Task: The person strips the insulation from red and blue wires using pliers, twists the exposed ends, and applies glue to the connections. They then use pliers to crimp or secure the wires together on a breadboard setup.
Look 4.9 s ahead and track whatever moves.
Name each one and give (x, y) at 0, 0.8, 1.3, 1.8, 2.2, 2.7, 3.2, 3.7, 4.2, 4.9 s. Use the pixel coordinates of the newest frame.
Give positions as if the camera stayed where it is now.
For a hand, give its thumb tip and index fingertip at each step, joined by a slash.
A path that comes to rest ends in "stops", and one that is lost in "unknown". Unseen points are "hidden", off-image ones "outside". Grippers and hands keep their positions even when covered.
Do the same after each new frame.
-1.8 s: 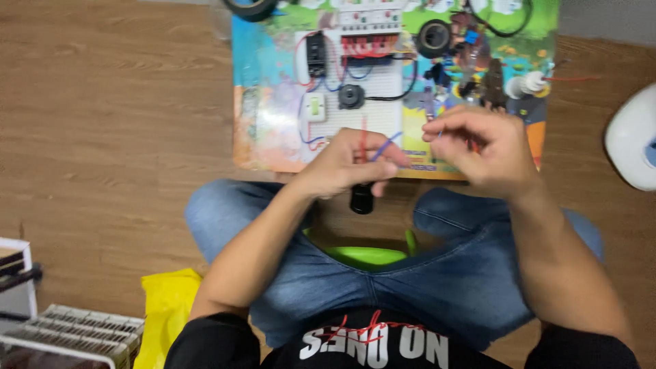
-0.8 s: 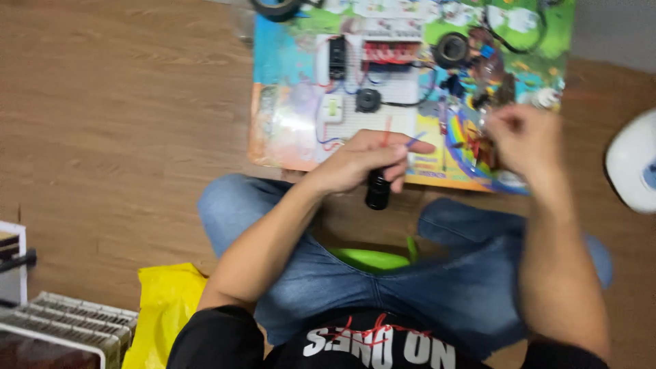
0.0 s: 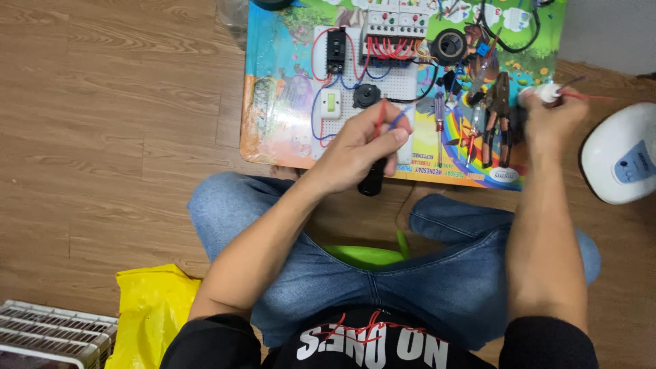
white lamp socket with red and blue wires: (542, 95) (428, 165) (447, 163) (446, 158) (437, 162) hidden hidden hidden (438, 173) (427, 186)
left hand: (405, 133)/(403, 136) (425, 135)/(433, 122) (431, 144)/(434, 148) (431, 155)/(423, 173) (430, 159)/(436, 162) (432, 159)/(436, 157) (433, 160)/(440, 161) (435, 163)/(437, 162) (427, 164)/(428, 166) (428, 167)/(429, 165)
right hand: (523, 91)/(539, 88) (408, 177)/(429, 175) (422, 181)/(430, 152) (442, 147)/(446, 135) (447, 143)/(448, 143) (448, 147)/(446, 147) (448, 147)/(446, 152) (445, 155)/(447, 161) (452, 157)/(455, 147) (441, 166)/(447, 176)

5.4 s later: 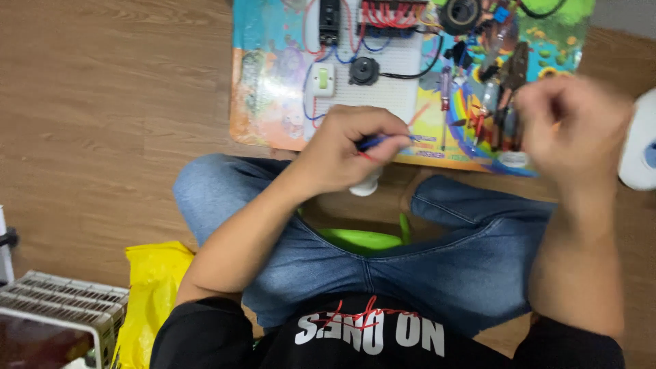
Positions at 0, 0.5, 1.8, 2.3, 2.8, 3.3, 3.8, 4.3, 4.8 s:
white lamp socket with red and blue wires: (365, 184) (360, 201) (350, 190) (344, 189) (347, 191) (362, 194) (377, 196) (392, 199) (365, 227)
rusty pliers with orange and black handles: (514, 82) (514, 82) (502, 88) (506, 117) (532, 109) (506, 134) (528, 144) (575, 179) (510, 224)
left hand: (408, 143)/(408, 142) (408, 146)/(407, 158) (394, 148)/(402, 145) (388, 132)/(394, 138) (402, 140)/(403, 149) (443, 153)/(443, 155) (466, 151)/(470, 150) (454, 148)/(457, 157) (415, 174)/(420, 176)
right hand: (530, 92)/(526, 103) (443, 143)/(427, 150) (496, 116)/(509, 119) (493, 150)/(478, 108) (543, 127)/(539, 122) (542, 155)/(540, 139) (529, 158)/(538, 144) (575, 202)/(581, 209) (606, 182)/(602, 216)

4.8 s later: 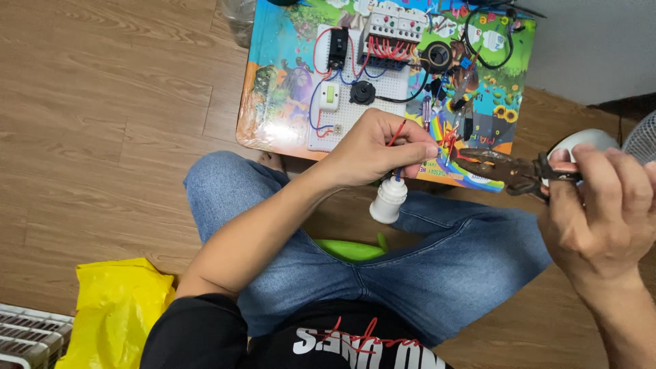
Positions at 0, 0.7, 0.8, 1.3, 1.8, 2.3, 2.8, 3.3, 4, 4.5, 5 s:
white lamp socket with red and blue wires: (388, 201) (383, 195) (382, 194) (374, 194) (373, 201) (375, 205) (366, 204) (368, 204) (369, 202) stops
rusty pliers with orange and black handles: (518, 172) (498, 168) (499, 169) (505, 169) (493, 170) (482, 195) (494, 174) (495, 179) (494, 177) (492, 178) (501, 169)
left hand: (435, 152)/(437, 156) (430, 148)/(426, 156) (431, 150)/(429, 160) (429, 148)/(428, 155) (427, 150)/(421, 161) (429, 159)/(432, 157) (424, 152)/(409, 165) (427, 152)/(419, 164) (426, 153)/(421, 164) (428, 157)/(425, 163) (428, 155)/(426, 162)
right hand: (568, 158)/(567, 185) (531, 158)/(537, 179) (539, 165)/(541, 191) (525, 187)/(521, 179) (540, 152)/(532, 175) (499, 226)/(490, 241) (540, 168)/(525, 167) (530, 173)/(528, 188) (538, 158)/(532, 179) (508, 180)/(523, 192) (524, 177)/(528, 176)

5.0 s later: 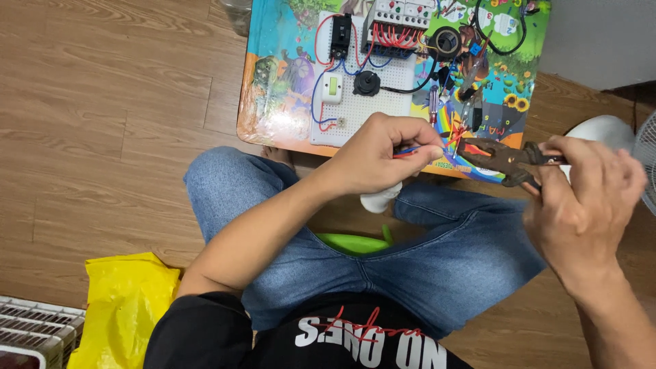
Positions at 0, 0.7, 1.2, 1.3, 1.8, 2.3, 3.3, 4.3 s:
white lamp socket with red and blue wires: (379, 199) (376, 201) (376, 194) (377, 196) (378, 198) (384, 185) (414, 170) (401, 169)
rusty pliers with orange and black handles: (516, 163) (502, 170) (510, 157) (521, 152) (499, 164) (546, 116) (502, 93) (494, 95)
left hand: (440, 151)/(437, 158) (437, 146)/(427, 158) (434, 144)/(429, 154) (432, 142)/(424, 153) (436, 143)/(423, 156) (422, 125)/(420, 134) (422, 121)/(421, 127) (416, 122)/(415, 123)
right hand: (540, 171)/(544, 171) (529, 164)/(539, 182) (527, 185)/(526, 192) (543, 163)/(540, 163) (540, 150)/(531, 158) (530, 158)/(519, 151) (486, 112)/(494, 110) (481, 109)/(489, 105)

